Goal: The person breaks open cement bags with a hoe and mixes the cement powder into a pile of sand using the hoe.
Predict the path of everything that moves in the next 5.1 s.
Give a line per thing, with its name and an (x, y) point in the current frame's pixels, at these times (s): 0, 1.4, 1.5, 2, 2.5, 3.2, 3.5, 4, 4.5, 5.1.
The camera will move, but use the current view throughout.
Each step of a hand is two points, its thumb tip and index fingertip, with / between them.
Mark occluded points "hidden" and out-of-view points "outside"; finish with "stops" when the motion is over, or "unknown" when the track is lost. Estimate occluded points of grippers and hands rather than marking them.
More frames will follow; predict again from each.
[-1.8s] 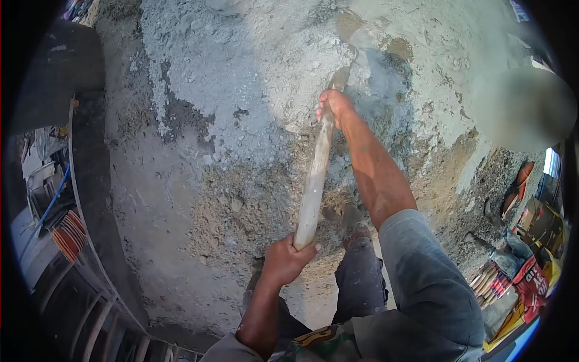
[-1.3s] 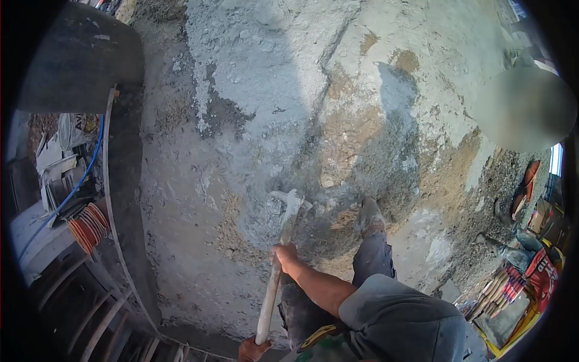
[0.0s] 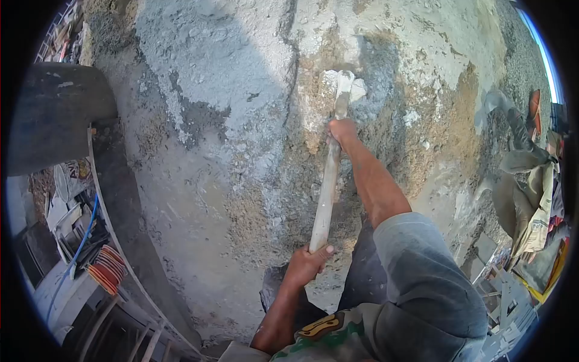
wooden-handled hoe: (334, 152) (317, 274) (307, 262) (285, 322) (253, 338) (247, 348) (246, 352) (243, 344) stops
left hand: (331, 248)/(323, 256) (309, 330)/(299, 325) (304, 321)/(296, 317) outside/(251, 359) (257, 348)/(254, 346) (254, 353)/(252, 353) (251, 358)/(248, 356) (246, 352)/(244, 350) stops
right hand: (331, 126)/(331, 128) (316, 258)/(318, 259) (303, 239)/(305, 239) (278, 315)/(279, 315) outside outside stops

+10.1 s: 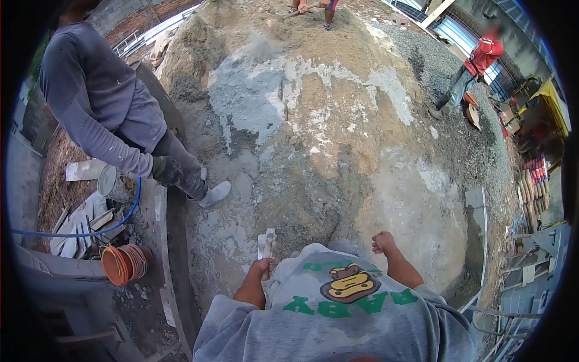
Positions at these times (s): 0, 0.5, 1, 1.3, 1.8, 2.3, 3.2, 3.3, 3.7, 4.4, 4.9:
right hand: (374, 238)/(375, 240) (374, 235)/(374, 237) (276, 135)/(274, 133) (175, 106)/(175, 98) (353, 218)/(357, 220) (368, 242)/(368, 244) (365, 232)/(365, 233) stops

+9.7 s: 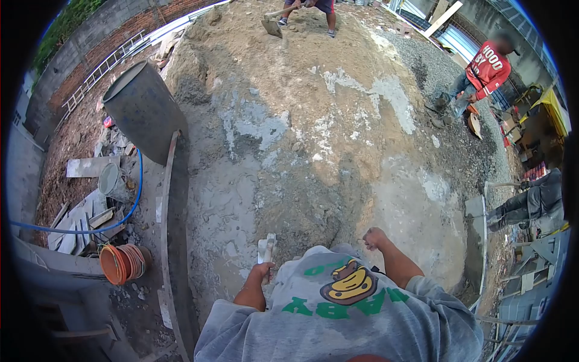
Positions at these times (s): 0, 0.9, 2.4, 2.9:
right hand: (365, 239)/(366, 242) (372, 233)/(373, 238) (399, 236)/(396, 236) (394, 238)/(391, 238)

